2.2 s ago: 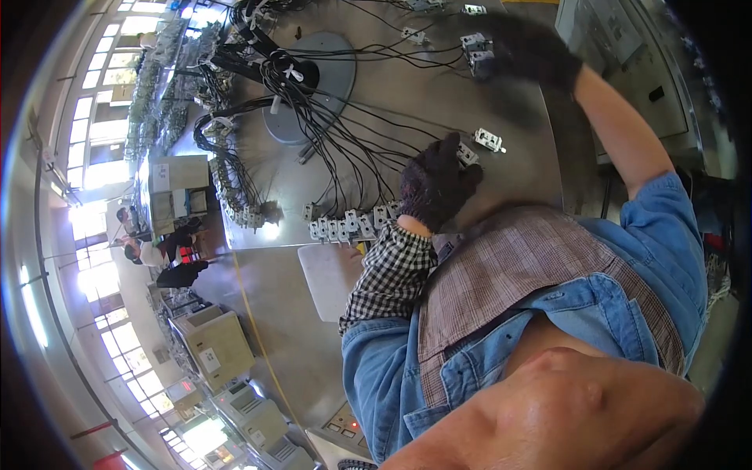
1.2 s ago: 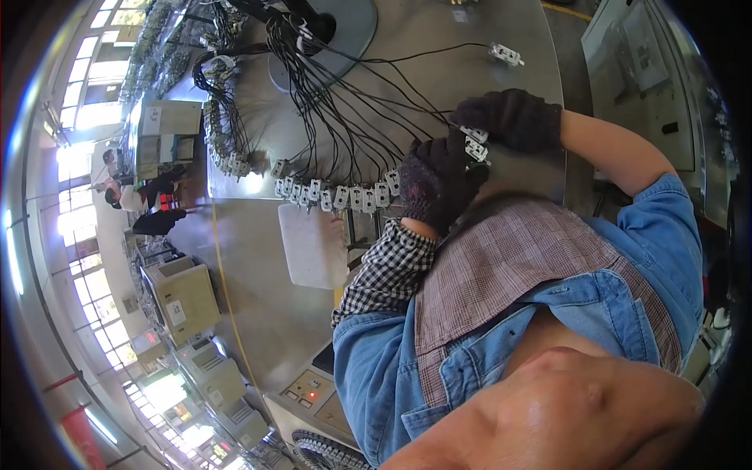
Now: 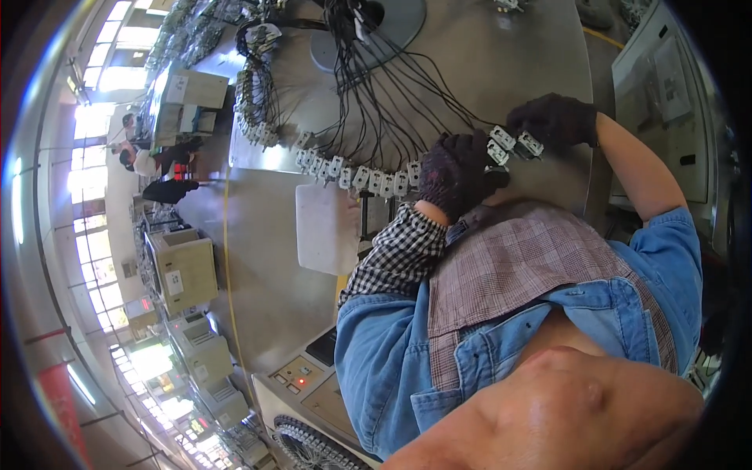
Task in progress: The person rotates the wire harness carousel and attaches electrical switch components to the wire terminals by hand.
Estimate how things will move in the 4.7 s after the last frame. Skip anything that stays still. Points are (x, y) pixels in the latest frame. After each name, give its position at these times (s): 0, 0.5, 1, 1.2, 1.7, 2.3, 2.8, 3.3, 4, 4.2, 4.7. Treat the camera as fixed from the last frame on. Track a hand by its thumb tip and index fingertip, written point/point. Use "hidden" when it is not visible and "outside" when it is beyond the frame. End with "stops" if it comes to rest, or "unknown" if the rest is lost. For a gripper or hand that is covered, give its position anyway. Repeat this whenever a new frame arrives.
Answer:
black wire bundle with metal switches: (388, 112) (393, 109) (370, 122) (328, 108) (310, 113) (300, 120) (273, 114) (281, 125) (280, 120) (266, 114) (264, 78)
black wire bundle with metal switches: (259, 88) (259, 88) (264, 46) (270, 32) (237, 74) (237, 74) (237, 74) (237, 74) (237, 74) (237, 74) hidden
left hand: (502, 178)/(484, 141) (301, 95)/(271, 86) (287, 79)/(264, 47) (289, 69)/(277, 50) (280, 58)/(262, 41) (293, 76)/(270, 61) (267, 73)/(261, 57) (281, 89)/(254, 73) (275, 87)/(263, 65) (266, 77)/(260, 62) (270, 38)/(266, 23)
right hand: (526, 132)/(511, 122) (443, 93)/(429, 53) (367, 63)/(360, 66) (330, 64)/(324, 64) (327, 7)/(322, 7) outside outside outside outside outside outside

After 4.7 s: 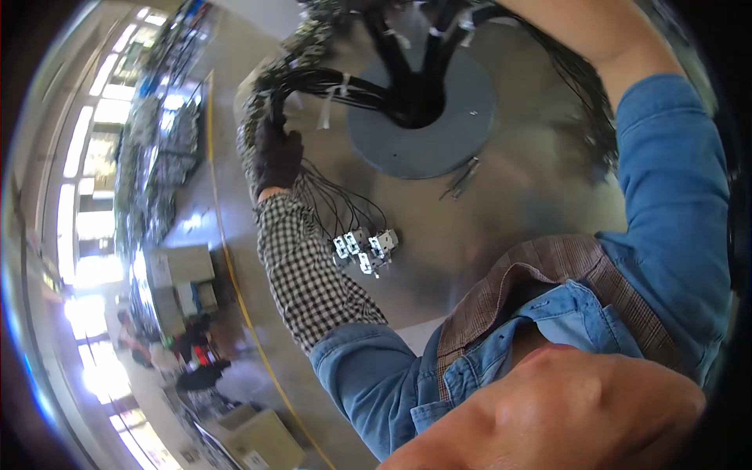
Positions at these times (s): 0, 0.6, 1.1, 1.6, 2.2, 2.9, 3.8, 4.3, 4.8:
black wire bundle with metal switches: (308, 194) (307, 183) (362, 190) stops
black wire bundle with metal switches: (582, 82) (542, 73) (545, 68) (546, 77) (546, 87) (543, 97) (550, 109) (553, 109) (547, 106)
left hand: (292, 133)/(276, 114) (302, 136)/(262, 116) (590, 169)/(566, 124) (575, 182)/(559, 156) (578, 202)/(560, 161) (578, 205)/(563, 178) (580, 217)/(565, 185) (589, 221)/(570, 184) (592, 212)/(572, 184)
right hand: (363, 14)/outside (607, 133)/(603, 96) (595, 142)/(585, 104) (599, 162)/(597, 136) (589, 177)/(576, 137) (576, 201)/(560, 169) (575, 181)/(574, 164) (584, 198)/(576, 167) (582, 204)/(576, 168)

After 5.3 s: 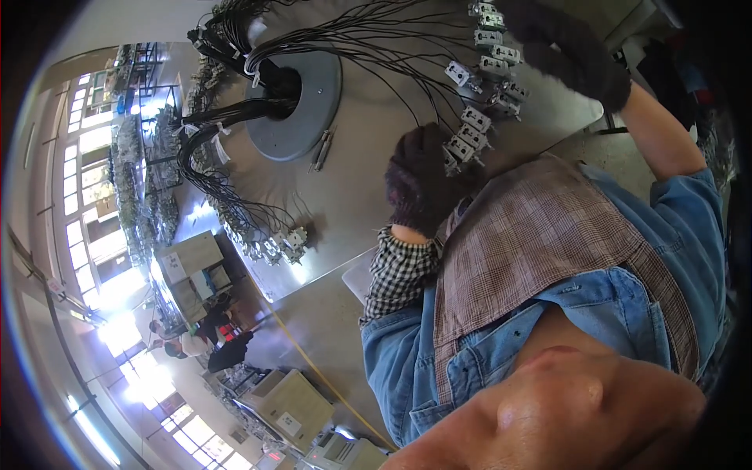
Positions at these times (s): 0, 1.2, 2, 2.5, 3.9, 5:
black wire bundle with metal switches: (399, 53) (391, 52) (387, 57) (389, 53) (391, 58) (405, 68)
left hand: (475, 168)/(442, 131) (482, 138)/(450, 118) (482, 123)/(464, 126) (495, 132)/(462, 130) (496, 135)/(461, 113) (520, 124)/(484, 103)
right hand: (526, 51)/(502, 11) (490, 114)/(456, 81) (450, 109)/(444, 96) (468, 100)/(463, 97) (492, 125)/(453, 94) (496, 93)/(459, 81)

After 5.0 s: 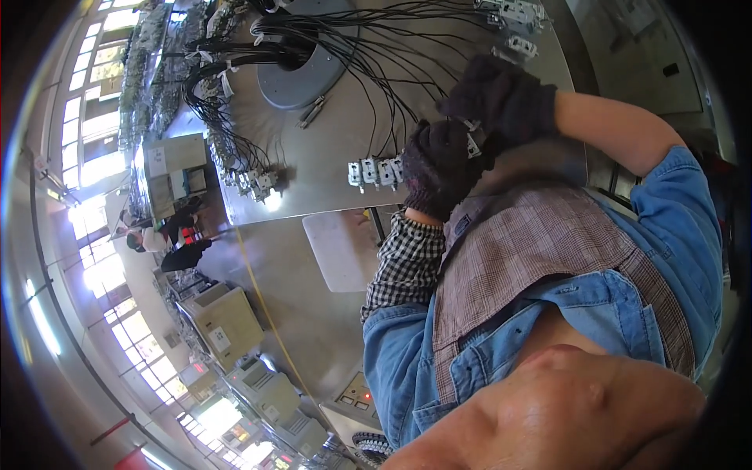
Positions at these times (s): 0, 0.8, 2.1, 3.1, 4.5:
black wire bundle with metal switches: (405, 70) (404, 71) (421, 67) (400, 95) (385, 107)
left hand: (487, 158)/(461, 128) (476, 157)/(446, 134) (507, 127)/(473, 101) (497, 149)/(468, 125) (487, 157)/(457, 133)
right hand: (480, 122)/(450, 98) (481, 133)/(461, 115) outside (532, 69)/(498, 36) (513, 84)/(492, 56)

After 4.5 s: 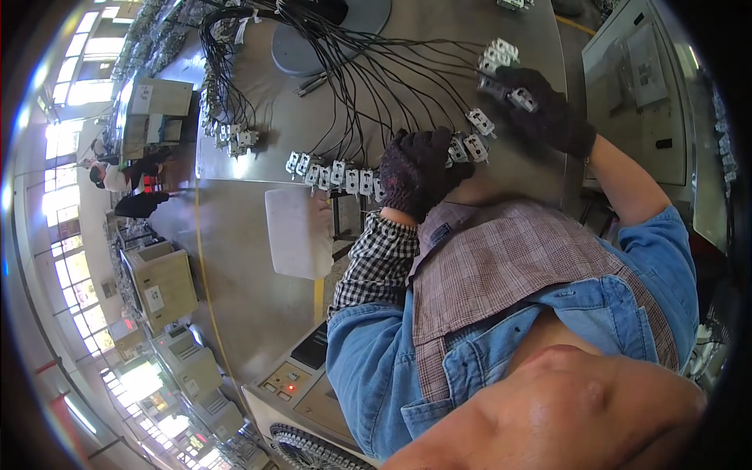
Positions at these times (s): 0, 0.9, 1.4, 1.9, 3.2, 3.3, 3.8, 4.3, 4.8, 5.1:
left hand: (469, 168)/(448, 137) (467, 174)/(447, 139) (469, 177)/(443, 137) (467, 176)/(449, 140) (507, 157)/(485, 132) (507, 178)/(468, 119) (449, 196)/(416, 163) (312, 171)/(279, 160) (395, 211)/(362, 165) (392, 187)/(371, 159)
right hand: (512, 109)/(503, 78) (517, 71)/(495, 50) (474, 151)/(450, 117) (474, 162)/(457, 127) (517, 154)/(492, 116) (523, 152)/(490, 101) (450, 205)/(425, 154) (479, 86)/(464, 27) (415, 210)/(385, 153) (407, 202)/(384, 150)

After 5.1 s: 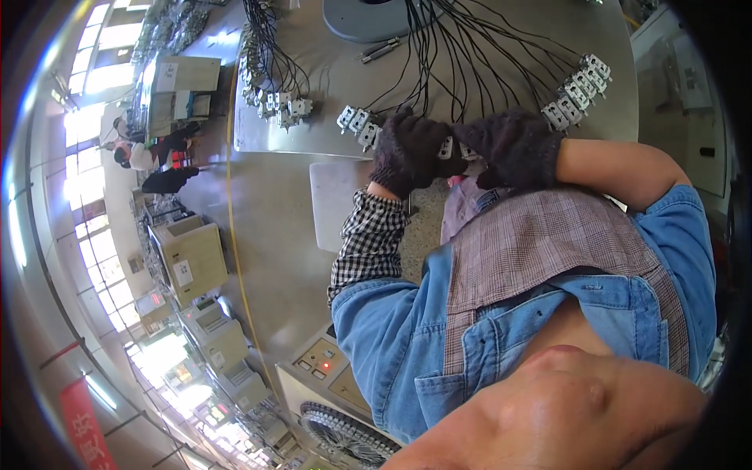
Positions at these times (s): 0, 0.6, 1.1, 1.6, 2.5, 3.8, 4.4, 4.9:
black wire bundle with metal switches: (270, 65) (273, 47) (261, 7) (240, 42) hidden hidden hidden hidden
black wire bundle with metal switches: (470, 73) (457, 81) (350, 73) (328, 93) (297, 60) (306, 81) stops
black wire bundle with metal switches: hidden hidden hidden hidden (466, 12) (485, 15) (487, 18) outside
left hand: (466, 165)/(443, 135) (308, 39)/(261, 33) (292, 4)/outside (328, 28)/(299, 25) outside (499, 128)/(481, 81) (487, 122)/(475, 85) (487, 114)/(475, 75)
right hand: (481, 183)/(458, 125) (407, 23)/(414, 4) (307, 19)/(319, 11) outside (487, 91)/(482, 42) (495, 100)/(485, 60) (488, 120)/(489, 83) (545, 73)/(563, 21)

